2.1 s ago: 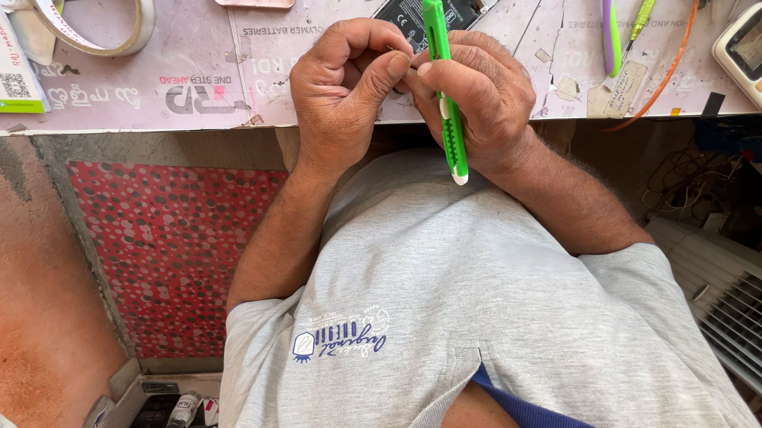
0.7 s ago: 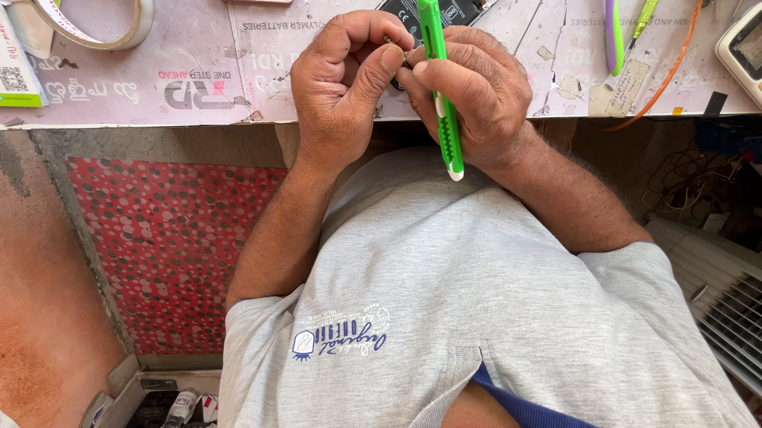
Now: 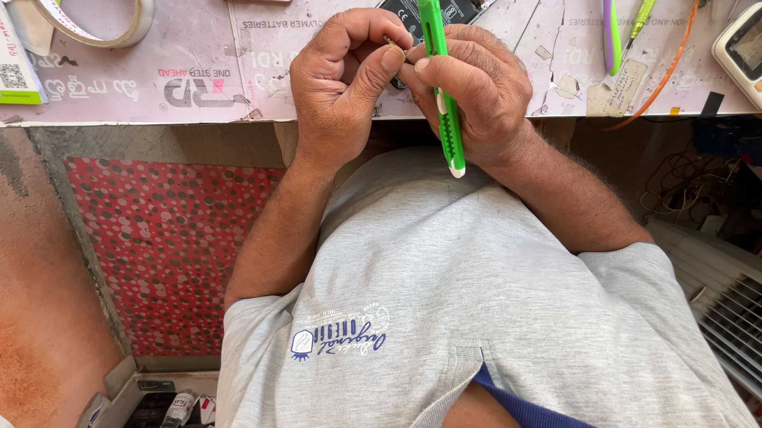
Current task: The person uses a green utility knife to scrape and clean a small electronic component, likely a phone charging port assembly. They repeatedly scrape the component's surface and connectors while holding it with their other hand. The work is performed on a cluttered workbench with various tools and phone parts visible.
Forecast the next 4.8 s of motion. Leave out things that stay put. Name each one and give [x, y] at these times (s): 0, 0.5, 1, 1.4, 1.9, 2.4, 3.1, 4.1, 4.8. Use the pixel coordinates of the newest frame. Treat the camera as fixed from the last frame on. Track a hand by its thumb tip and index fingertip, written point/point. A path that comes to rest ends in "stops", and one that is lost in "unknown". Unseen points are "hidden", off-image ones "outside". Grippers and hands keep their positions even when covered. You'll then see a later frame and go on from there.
small charging port circuit board: [400, 51] [401, 53] [399, 56] [401, 58] [400, 59] [399, 60] [400, 59] [401, 68] [397, 66]
left hand: [394, 55]/[395, 36] [389, 49]/[390, 39] [385, 55]/[389, 40] [386, 56]/[393, 42] [387, 54]/[392, 44] [386, 55]/[394, 46] [386, 53]/[397, 49] [384, 54]/[391, 50] [377, 53]/[381, 53]
right hand: [388, 75]/[425, 65] [392, 82]/[429, 64] [392, 85]/[430, 68] [394, 85]/[430, 70] [397, 86]/[430, 70] [395, 86]/[427, 65] [387, 84]/[420, 62] [370, 79]/[403, 50] [377, 74]/[412, 48]

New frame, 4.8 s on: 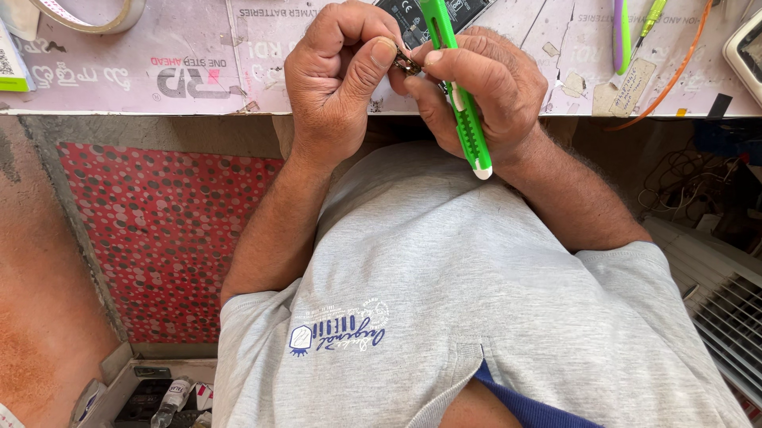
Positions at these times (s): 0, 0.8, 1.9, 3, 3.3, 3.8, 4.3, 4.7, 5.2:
green utility knife: [452, 78] [465, 73] [470, 82] [424, 100] [477, 96] [520, 95] [513, 67] [506, 67] [499, 59]
small charging port circuit board: [404, 62] [395, 59] [401, 58] [381, 47] [380, 75] [390, 81] [395, 86] stops
left hand: [383, 48]/[386, 48] [364, 34]/[379, 40] [371, 33]/[381, 40] [383, 64]/[379, 39] [372, 82]/[376, 52] [381, 89]/[390, 61] [382, 92]/[393, 47] stops
right hand: [384, 70]/[423, 44] [419, 74]/[435, 41] [415, 81]/[438, 45] [383, 82]/[398, 80] [438, 116]/[450, 65] [462, 83]/[464, 57] [473, 81]/[464, 49] [470, 82]/[461, 53] [470, 76]/[460, 53]

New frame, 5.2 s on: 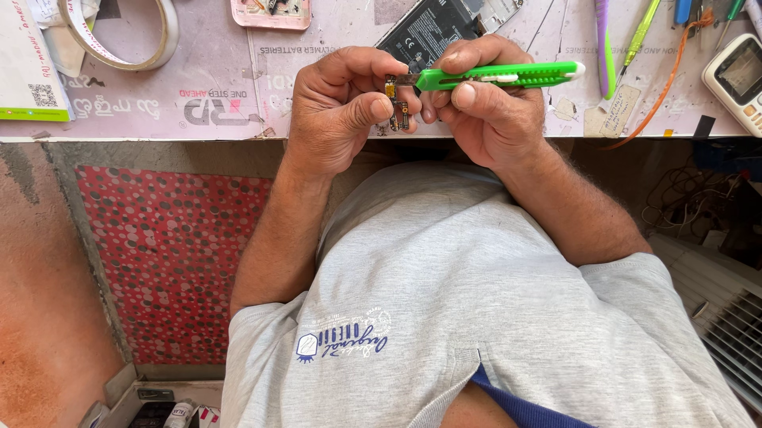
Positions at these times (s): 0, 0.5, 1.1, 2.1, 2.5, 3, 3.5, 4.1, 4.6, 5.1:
green utility knife: [491, 76] [482, 73] [492, 86] [490, 88] [486, 90] [490, 115] [499, 108] [495, 106] [495, 102] [502, 96]
right hand: [465, 91]/[456, 72] [457, 74]/[443, 58] [465, 98]/[456, 75] [456, 92]/[443, 68] [461, 103]/[454, 83] [446, 116]/[444, 100] [454, 117]/[450, 103] [454, 113]/[453, 95] [456, 110]/[451, 92] [468, 109]/[463, 90]

